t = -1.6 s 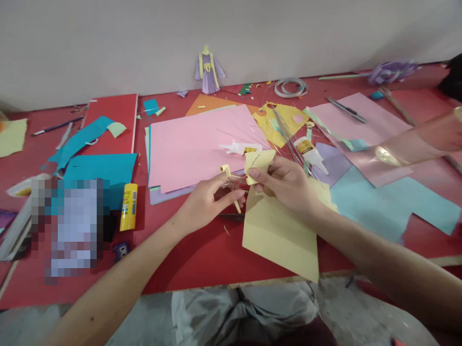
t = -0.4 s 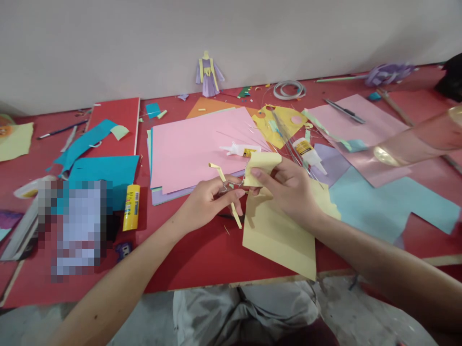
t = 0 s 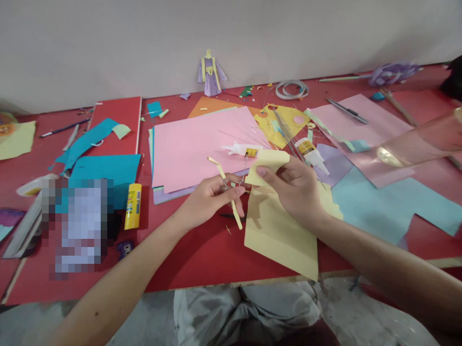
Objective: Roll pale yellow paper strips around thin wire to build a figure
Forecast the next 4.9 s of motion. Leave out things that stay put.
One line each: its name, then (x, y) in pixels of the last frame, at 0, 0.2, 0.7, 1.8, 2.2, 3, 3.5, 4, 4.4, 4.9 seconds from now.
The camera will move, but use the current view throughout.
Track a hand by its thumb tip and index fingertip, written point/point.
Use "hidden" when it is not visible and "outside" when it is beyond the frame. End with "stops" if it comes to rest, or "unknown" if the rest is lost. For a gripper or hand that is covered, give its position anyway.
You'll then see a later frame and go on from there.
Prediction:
wire figure with rolled yellow paper limbs: (229, 186) (227, 186) (224, 184) (220, 184) (219, 181) (219, 179) (220, 181) (232, 192) (229, 189) (236, 198)
small pale yellow paper piece: (265, 165) (267, 166) (268, 185) (260, 200) (245, 201) (245, 200) (245, 201) (256, 206) (256, 202) (265, 189)
left hand: (246, 188)/(247, 190) (245, 187)/(245, 188) (246, 183)/(245, 183) (237, 181)/(242, 179) (234, 178)/(238, 176) (237, 179)/(234, 178) (239, 183)/(237, 183) (247, 196)/(248, 196) (246, 191)/(247, 198) (253, 202)/(251, 215)
right hand: (257, 168)/(257, 164) (257, 173)/(257, 171) (256, 191)/(253, 188) (254, 184)/(250, 180) (252, 188)/(247, 183) (254, 187)/(246, 181) (253, 188)/(244, 183) (253, 190)/(243, 187) (256, 183)/(249, 179) (264, 165)/(253, 164)

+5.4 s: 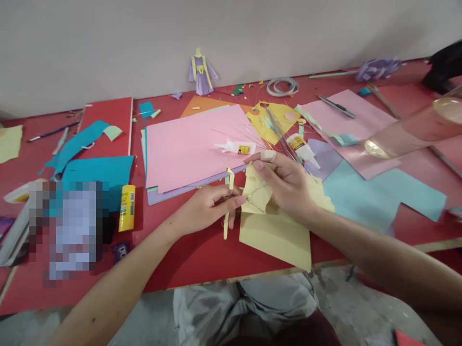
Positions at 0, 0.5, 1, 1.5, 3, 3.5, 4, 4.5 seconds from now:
wire figure with rolled yellow paper limbs: (230, 194) (224, 190) (224, 187) (227, 192) (231, 196) (231, 197) (231, 197) (233, 201)
small pale yellow paper piece: (257, 188) (255, 173) (252, 172) (252, 171) (234, 187) stops
left hand: (247, 197)/(237, 215) (242, 191)/(239, 206) (239, 190)/(236, 203) (241, 194)/(241, 203) (245, 207)/(238, 216) (246, 208)/(239, 216) (244, 207)/(239, 214) (246, 209)/(238, 210)
right hand: (255, 162)/(245, 162) (264, 160)/(246, 158) (261, 159)/(269, 182) (257, 159)/(274, 182) (239, 192)/(244, 199) (240, 192)/(246, 200) (240, 192)/(248, 199) (238, 192)/(251, 200)

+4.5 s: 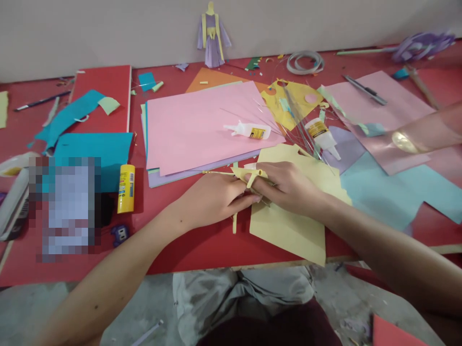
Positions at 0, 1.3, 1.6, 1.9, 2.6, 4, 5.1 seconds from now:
right hand: (249, 179)/(263, 189) (256, 180)/(254, 182) (254, 180)/(248, 173) (254, 180)/(246, 172) (252, 180)/(257, 185) (251, 184)/(263, 191) (250, 183)/(264, 191)

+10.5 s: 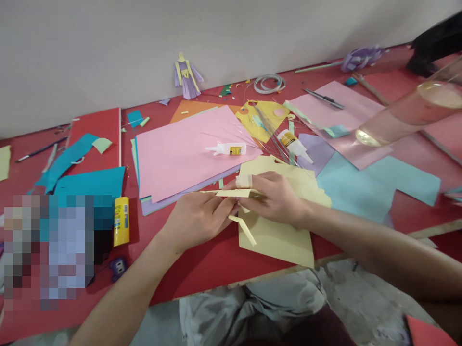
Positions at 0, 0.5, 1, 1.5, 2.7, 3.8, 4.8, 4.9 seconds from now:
wire figure with rolled yellow paper limbs: (232, 211) (231, 211) (231, 213) (231, 212) (230, 206) (218, 197) stops
small pale yellow paper piece: (237, 193) (237, 190) (236, 195) (237, 193) (236, 196) (239, 182) stops
left hand: (235, 206)/(229, 205) (234, 205)/(225, 206) (234, 203)/(225, 204) (233, 203)/(221, 208) (234, 206)/(231, 213) (236, 199)/(235, 219) (235, 199)/(223, 226) (234, 199)/(223, 225)
right hand: (236, 194)/(237, 195) (235, 194)/(228, 187) (237, 197)/(225, 191) (237, 197)/(227, 189) (237, 202)/(222, 193) (233, 196)/(240, 197) stops

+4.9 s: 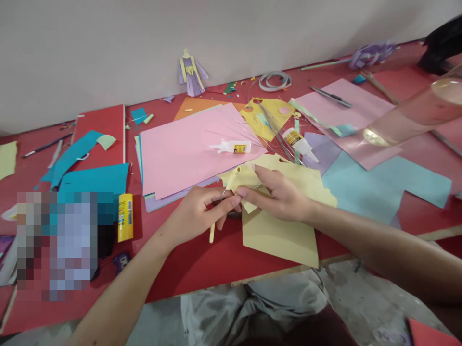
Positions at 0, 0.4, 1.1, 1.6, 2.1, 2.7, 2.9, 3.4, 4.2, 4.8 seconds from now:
wire figure with rolled yellow paper limbs: (223, 194) (228, 206) (229, 204) (229, 204) (230, 205) (234, 209) (235, 210) (236, 211) stops
small pale yellow paper piece: (244, 180) (228, 193) stops
left hand: (239, 197)/(228, 223) (239, 210)/(240, 214) (236, 206)/(234, 218) (236, 206)/(236, 216) (237, 207)/(237, 217) (241, 209)/(231, 210) stops
right hand: (238, 192)/(246, 195) (236, 198)/(227, 192) (236, 196)/(229, 190) (236, 197)/(229, 190) (236, 198)/(224, 189) (236, 200)/(230, 193) (236, 201)/(226, 192) (236, 201)/(224, 192) (235, 203)/(223, 192) (234, 199)/(233, 198)

